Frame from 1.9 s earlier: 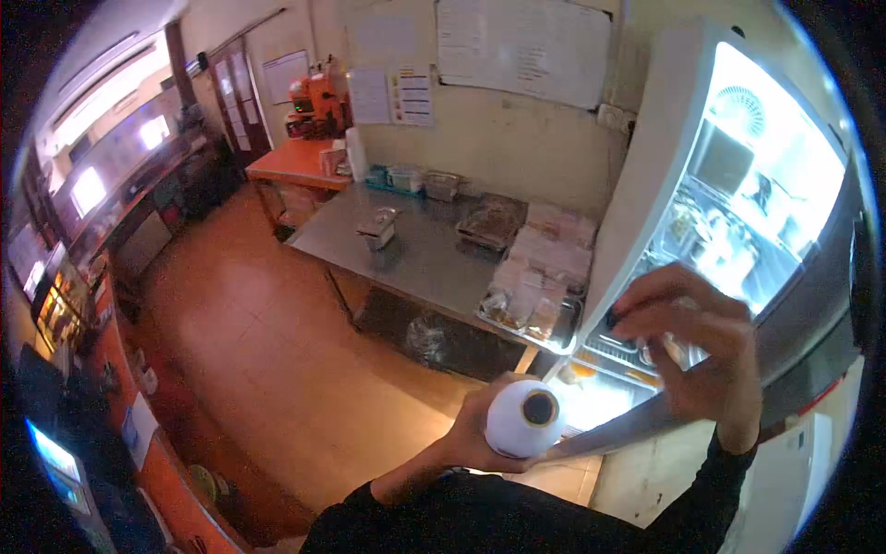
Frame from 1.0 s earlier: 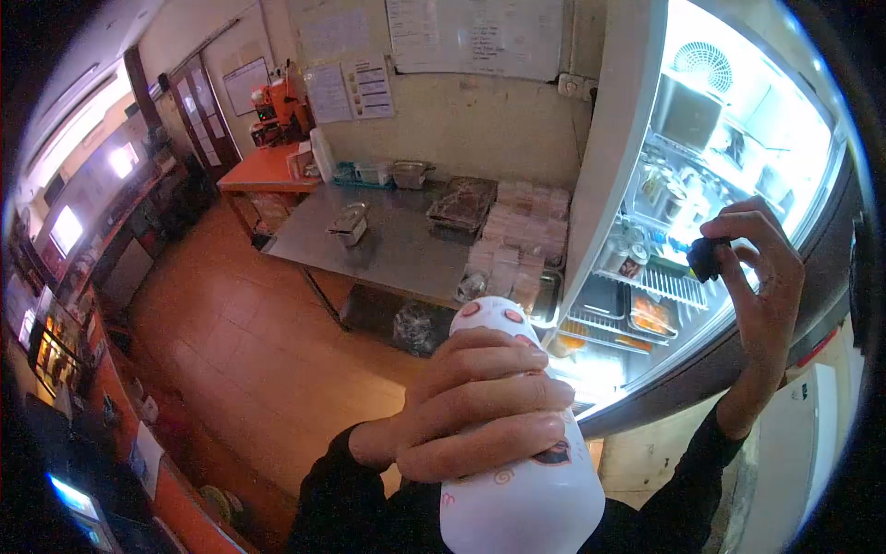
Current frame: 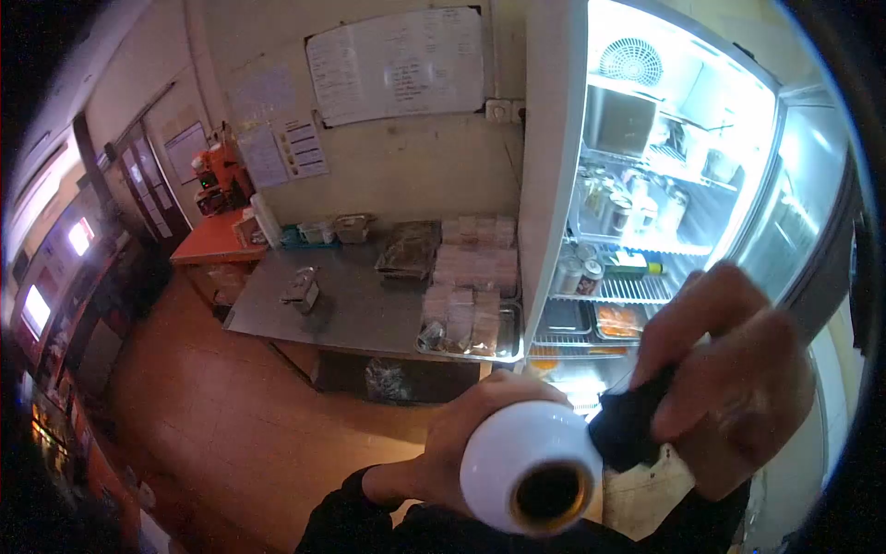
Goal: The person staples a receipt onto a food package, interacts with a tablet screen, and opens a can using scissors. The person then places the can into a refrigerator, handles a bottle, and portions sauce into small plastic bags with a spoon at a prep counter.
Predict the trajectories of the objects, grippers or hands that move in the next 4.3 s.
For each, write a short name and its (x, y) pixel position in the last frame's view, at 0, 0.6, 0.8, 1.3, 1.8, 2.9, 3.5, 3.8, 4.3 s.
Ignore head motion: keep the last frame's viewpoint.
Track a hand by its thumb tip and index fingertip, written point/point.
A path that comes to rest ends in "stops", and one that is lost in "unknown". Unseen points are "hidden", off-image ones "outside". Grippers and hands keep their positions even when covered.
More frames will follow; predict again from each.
white bottle with red pattern: (526, 461) (530, 394) (521, 408) (523, 408) (523, 412) (553, 326) (631, 289) (631, 288) (624, 267)
black bottle cap: (626, 427) (549, 347) (531, 363) (537, 362) (535, 376) (570, 288) (654, 290) (669, 291) (657, 268)
glass refrigerator door: (796, 229) (796, 229) (796, 229) (796, 229) (796, 229) (796, 229) (789, 310) (788, 317) (760, 282)
left hand: (556, 501)/(554, 390) (555, 439)/(551, 360) (518, 465)/(547, 386) (526, 457)/(546, 386) (509, 472)/(556, 402) (570, 347)/(549, 301) (655, 310)/(664, 283) (649, 310)/(650, 274) (647, 298)/(641, 292)
right hand: (662, 394)/(658, 391) (556, 362)/(569, 333) (556, 393)/(552, 360) (528, 386)/(518, 345) (527, 393)/(560, 365) (569, 273)/(587, 293) (682, 404)/(731, 411) (681, 412)/(717, 415) (674, 342)/(698, 331)

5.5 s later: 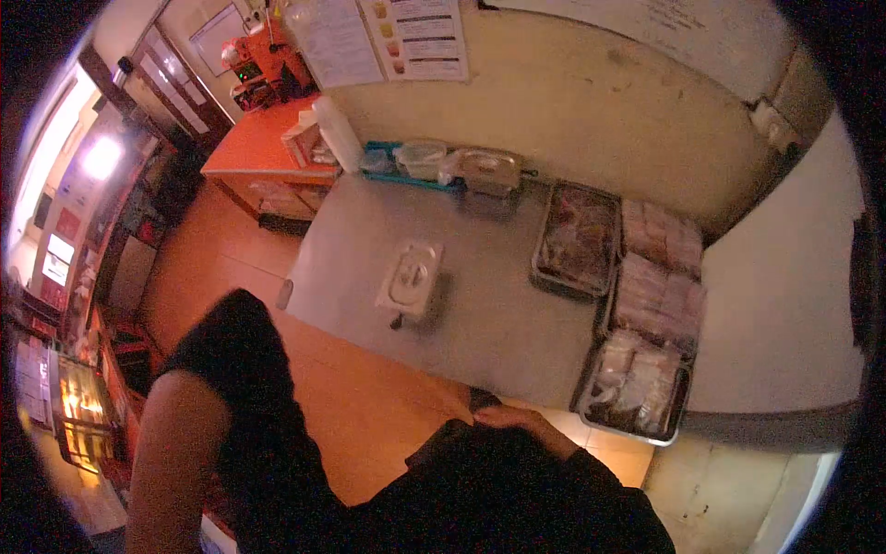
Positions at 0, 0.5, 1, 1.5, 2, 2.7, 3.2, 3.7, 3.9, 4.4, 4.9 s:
stack of small clear plastic bags: (448, 170) (451, 162) (403, 173) (391, 228) stops
small clear plastic bag: hidden hidden hidden (515, 265) (474, 248) (462, 204) (489, 282) (517, 314) (529, 299) (488, 277) (473, 306)
steel pan lid: (489, 166) (489, 166) (489, 166) (489, 166) (489, 166) (489, 168) (552, 228) (568, 266) stops
left hand: (222, 505)/(177, 464) (449, 169)/(446, 152) (376, 164)/(374, 163) (401, 242)/(396, 237) (464, 229)/(461, 216) (455, 181)/(459, 182) (507, 243)/(510, 238) (532, 280)/(529, 274) (521, 273)/(520, 268) (485, 245)/(485, 243) (475, 278)/(475, 290)
right hand: (476, 422)/(473, 423) (501, 423)/(495, 420) (523, 220)/(530, 212) (508, 247)/(521, 236) (479, 234)/(486, 232) (510, 179)/(521, 176) (581, 252)/(590, 247) (593, 289)/(600, 286) (547, 256)/(555, 252) (489, 271)/(494, 267) (480, 286)/(481, 289)

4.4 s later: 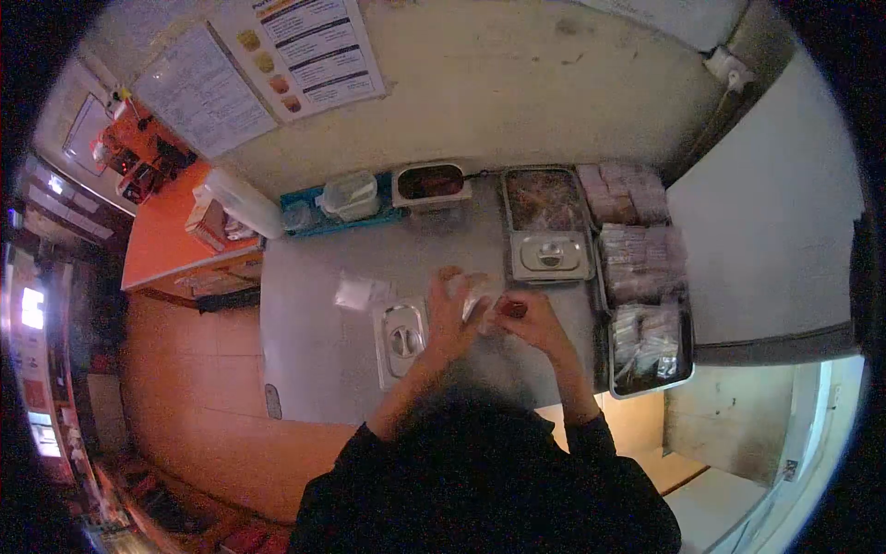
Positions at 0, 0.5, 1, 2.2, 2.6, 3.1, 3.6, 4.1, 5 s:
stack of small clear plastic bags: (359, 292) (359, 292) (359, 292) (359, 292) (359, 292) (359, 292) (366, 294) (394, 269) (396, 278)
small clear plastic bag: (480, 310) (480, 347) (482, 341) (493, 314) (430, 287) (463, 282) (456, 247) stops
left hand: (485, 300)/(483, 296) (490, 341)/(490, 349) (491, 355)/(486, 344) (472, 344)/(475, 343) (404, 316)/(386, 298) (427, 314)/(417, 288) (367, 319)/(363, 280) (396, 284)/(383, 258) (450, 303)/(456, 306)
right hand: (494, 320)/(496, 312) (496, 344)/(496, 344) (506, 339)/(513, 332) (481, 310)/(478, 311) (405, 327)/(418, 290) (432, 293)/(445, 281) (398, 279)/(399, 269) (411, 262)/(417, 252) (469, 305)/(474, 297)

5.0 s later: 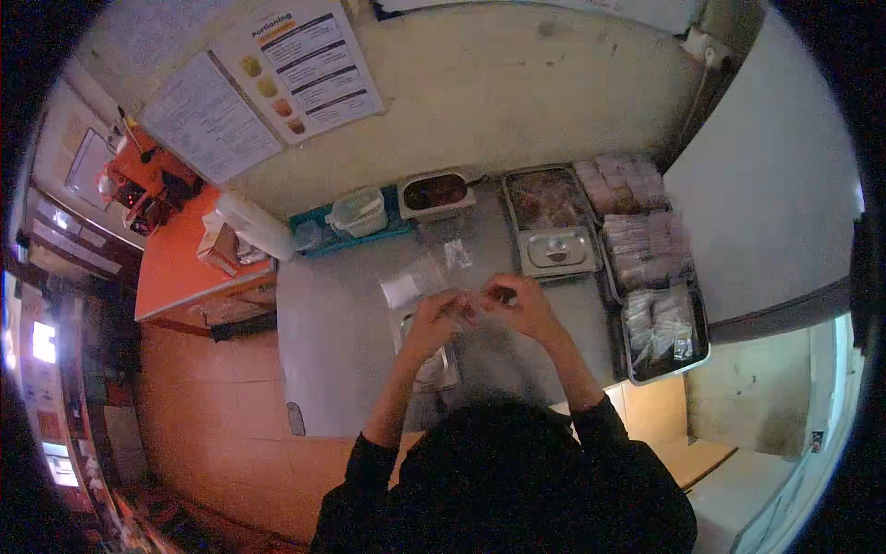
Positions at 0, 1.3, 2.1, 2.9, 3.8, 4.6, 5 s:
stack of small clear plastic bags: (407, 285) (407, 285) (407, 285) (407, 285) (404, 286) (452, 315) (474, 325)
small clear plastic bag: (473, 305) (505, 334) (517, 325) (501, 330) hidden hidden hidden
lidded steel pan with spoon: (428, 349) (428, 349) (428, 349) (428, 349) (414, 348) (369, 373) (369, 373)
left hand: (464, 302)/(470, 304) (499, 344)/(493, 338) (497, 331)/(500, 320) (496, 332)/(476, 310) (448, 357)/(395, 325) (443, 341)/(434, 296) (464, 342)/(459, 322)
right hand: (483, 301)/(487, 293) (513, 335)/(514, 320) (527, 313)/(526, 309) (504, 329)/(523, 306) (429, 274)/(438, 262) (473, 314)/(467, 318) (483, 335)/(492, 328)

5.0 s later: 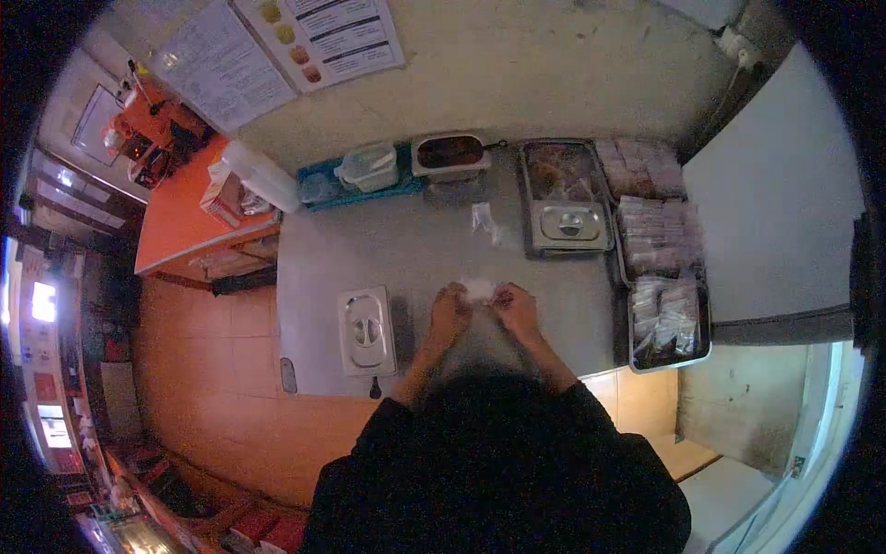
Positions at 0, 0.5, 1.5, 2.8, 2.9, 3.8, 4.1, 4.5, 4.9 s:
small clear plastic bag: hidden hidden (498, 301) (484, 306) (491, 319) (489, 325) (486, 325) (491, 336) (478, 346)
left hand: (466, 307)/(463, 287) (452, 313)/(448, 304) (476, 315)/(476, 294) (486, 299)/(466, 286) (492, 311)/(482, 310) (480, 317)/(482, 321) (482, 321)/(481, 324) (489, 333)/(486, 332) (477, 326)/(486, 339)
right hand: (487, 302)/(496, 296) (498, 296)/(501, 293) (509, 290)/(511, 286) (492, 308)/(498, 308) (490, 313)/(496, 312) (493, 320)/(498, 318) (490, 322)/(491, 323) (486, 335)/(498, 337) (481, 333)/(499, 342)

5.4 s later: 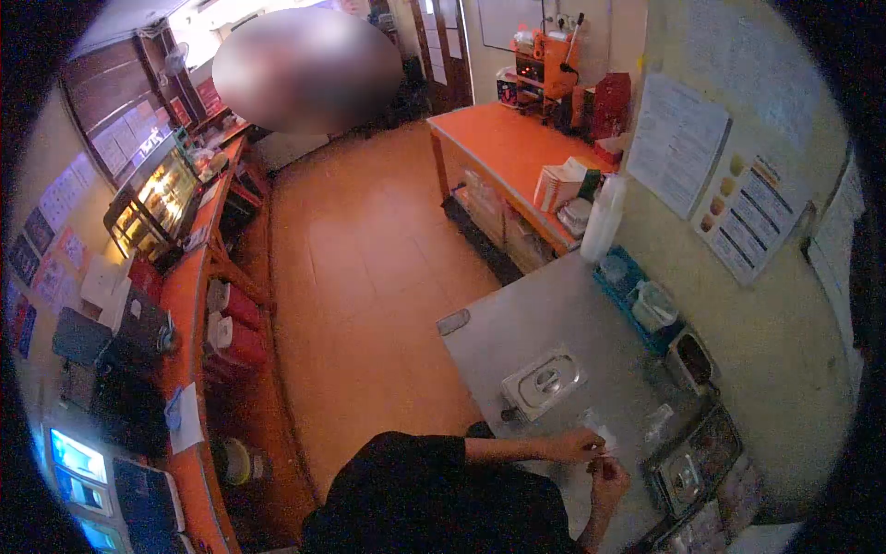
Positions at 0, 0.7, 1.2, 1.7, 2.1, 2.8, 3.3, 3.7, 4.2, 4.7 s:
small clear plastic bag: (594, 465) (587, 469) (584, 471) (586, 471) (592, 463) (589, 469) (592, 467) (592, 465) (610, 452) (625, 456)
left hand: (601, 454)/(593, 454) (592, 463)/(586, 457) (593, 467)/(578, 473) (590, 467)/(580, 472) (601, 454)/(588, 462) (599, 460)/(585, 462) (602, 462)/(592, 465) (594, 459)/(587, 459) (605, 457)/(607, 441) (611, 451)/(626, 440)
right hand: (597, 459)/(598, 465) (588, 468)/(588, 469) (586, 472)/(588, 473) (593, 465)/(595, 472) (598, 459)/(603, 463) (595, 460)/(599, 464) (602, 465)/(597, 467) (598, 460)/(598, 464) (615, 456)/(624, 450) (638, 456)/(640, 455)

